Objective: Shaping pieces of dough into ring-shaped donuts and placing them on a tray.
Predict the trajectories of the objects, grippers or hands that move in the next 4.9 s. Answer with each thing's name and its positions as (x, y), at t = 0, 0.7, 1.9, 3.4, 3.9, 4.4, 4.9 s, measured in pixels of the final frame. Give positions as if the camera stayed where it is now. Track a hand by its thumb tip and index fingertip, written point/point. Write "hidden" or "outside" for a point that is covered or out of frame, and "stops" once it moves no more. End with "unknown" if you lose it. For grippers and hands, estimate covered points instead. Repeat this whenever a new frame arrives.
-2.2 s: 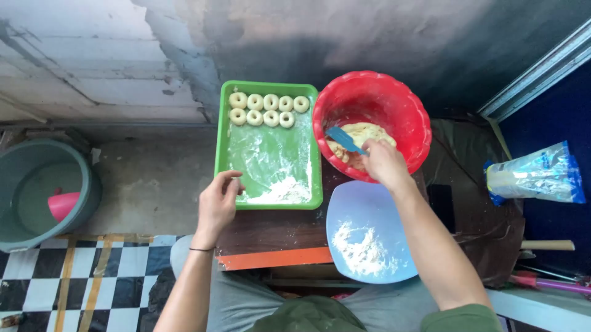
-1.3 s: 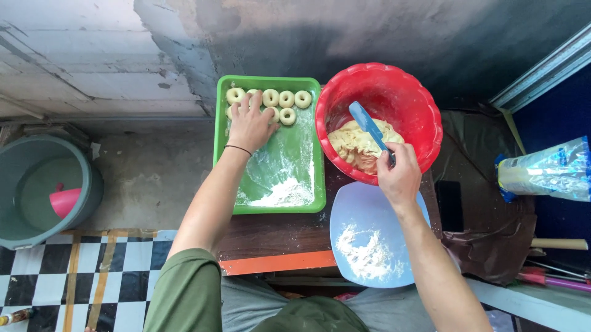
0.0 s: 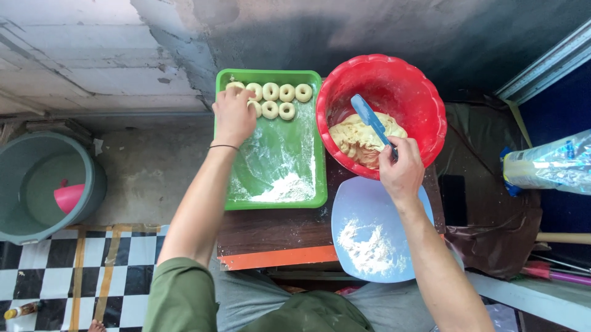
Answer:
blue spatula: (373, 122) (372, 121) (418, 109) (405, 115) (408, 128) (399, 131) (381, 125)
small piece of dough: hidden hidden hidden (359, 125) (366, 122) (367, 115) (365, 122)
left hand: (253, 108)/(253, 99) (276, 120)/(273, 111) (299, 110)/(294, 104) (355, 132)/(351, 119) (354, 116)/(353, 119) (364, 117)/(366, 111) (362, 124)/(367, 118)
right hand: (387, 147)/(387, 140) (386, 146)/(385, 139) (409, 145)/(411, 136) (404, 147)/(406, 137) (408, 159)/(405, 150) (404, 165)/(388, 164) (377, 150)/(369, 149)

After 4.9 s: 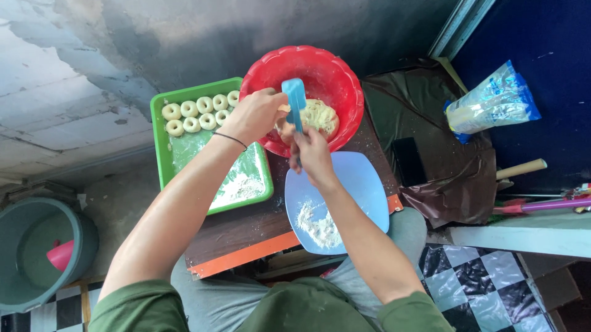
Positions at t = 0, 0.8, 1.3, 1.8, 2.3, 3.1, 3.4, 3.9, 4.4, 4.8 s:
blue spatula: (295, 109) (273, 129) (306, 111) (304, 104) stops
small piece of dough: (283, 111) (273, 84) (272, 158) hidden hidden (357, 189) (336, 183) (341, 207) (340, 193) (341, 193)
left hand: (279, 113)/(283, 106) (268, 91)/(273, 93) (273, 140)/(265, 140) (247, 167)/(297, 145) (250, 232)/(292, 181) (304, 225)/(311, 210) (284, 206)/(275, 194) (279, 204)/(276, 198) stops
right hand: (298, 133)/(292, 134) (274, 147)/(270, 146) (313, 131)/(312, 115) (248, 257)/(244, 195) (271, 229)/(285, 173) (348, 188)/(349, 180) (329, 187)/(333, 168) (342, 229)/(344, 207) (336, 190)/(342, 182) (340, 196)/(338, 191)

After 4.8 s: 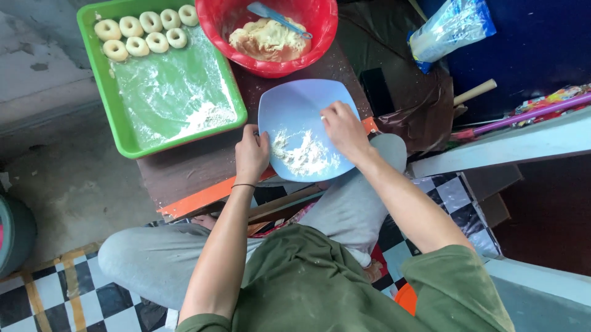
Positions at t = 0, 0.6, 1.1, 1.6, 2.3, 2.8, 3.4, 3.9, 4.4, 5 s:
small piece of dough: (326, 117) (332, 114) (323, 119) (325, 114) (317, 115) (316, 104) (318, 109) (315, 110) (320, 113) (328, 110)
right hand: (325, 120)/(323, 116) (333, 113)/(328, 106) (323, 123)/(322, 121) (325, 110)/(328, 112) (308, 111)/(317, 112) (325, 94)/(316, 95) (318, 108)/(317, 104) (321, 114)/(311, 109) (321, 115)/(323, 112) (333, 116)/(330, 117)

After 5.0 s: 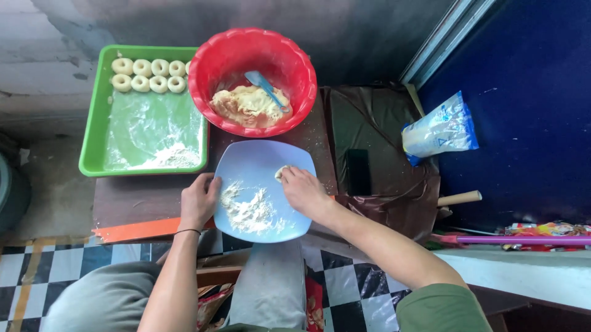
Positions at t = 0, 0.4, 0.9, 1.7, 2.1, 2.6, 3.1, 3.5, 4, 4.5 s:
small piece of dough: (282, 174) (281, 176) (277, 178) (280, 173) (282, 170) (279, 172) (278, 172) (279, 172) (273, 163) (275, 172)
left hand: (218, 179)/(217, 177) (219, 180)/(217, 182) (216, 181)/(212, 188) (212, 180)/(211, 189) (215, 181)/(215, 189) (216, 181)/(213, 190) (213, 181)/(212, 186) (217, 184)/(214, 182) (216, 183)/(212, 177) (212, 185)/(208, 186)
right hand: (284, 181)/(283, 181) (276, 178)/(284, 183) (276, 176)/(278, 184) (283, 179)/(278, 173) (288, 186)/(283, 171) (277, 179)/(275, 168) (278, 179)/(275, 168) (280, 180)/(278, 170) (271, 173)/(269, 162) (277, 181)/(273, 167)

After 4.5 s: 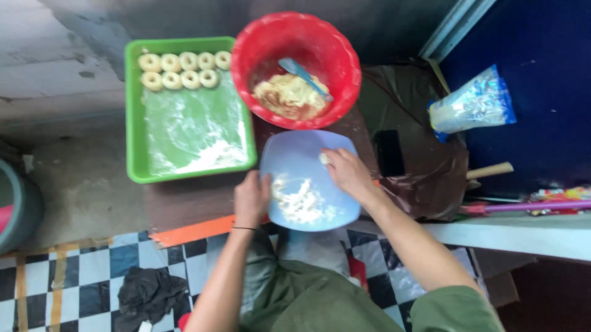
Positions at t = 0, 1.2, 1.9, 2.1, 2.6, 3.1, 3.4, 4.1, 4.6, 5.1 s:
small piece of dough: (325, 159) (308, 150) (313, 165) (317, 162) (315, 165) (312, 165) (306, 165) (311, 161) (312, 171) (312, 168)
left hand: (268, 177)/(262, 178) (259, 178)/(252, 177) (262, 177)/(255, 173) (263, 174)/(256, 171) (261, 175)/(255, 172) (262, 178)/(255, 175) (265, 181)/(257, 177) (269, 182)/(257, 184) (265, 187)/(259, 188) (262, 187)/(255, 185)
right hand: (328, 167)/(323, 153) (315, 164)/(316, 158) (317, 180)/(310, 166) (320, 185)/(314, 165) (335, 173)/(327, 163) (315, 173)/(324, 177) (306, 170)/(320, 177) (306, 182)/(307, 190) (313, 167)/(311, 167) (331, 183)/(315, 173)

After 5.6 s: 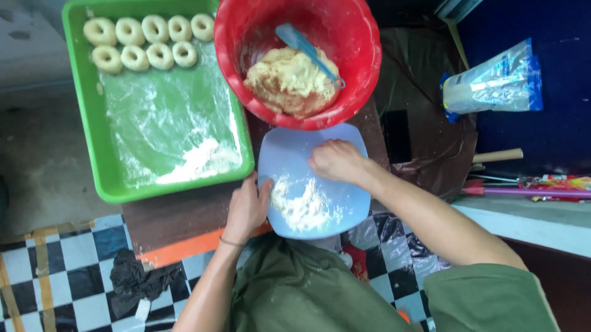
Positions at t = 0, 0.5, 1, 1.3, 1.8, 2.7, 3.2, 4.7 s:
small piece of dough: (317, 159) (316, 155) (319, 159) (328, 163) (323, 164) (343, 165) (338, 157) hidden
left hand: (266, 180)/(256, 178) (265, 182)/(257, 181) (264, 183)/(256, 182) (266, 184)/(260, 185) (269, 188)/(263, 190) (271, 187)/(261, 188) stops
right hand: (309, 162)/(324, 162) (306, 164)/(312, 167) (322, 159)/(320, 148) (342, 190)/(328, 173) (330, 166)/(317, 169) (347, 179)/(350, 183) (317, 168)/(328, 173) (308, 167)/(323, 173)

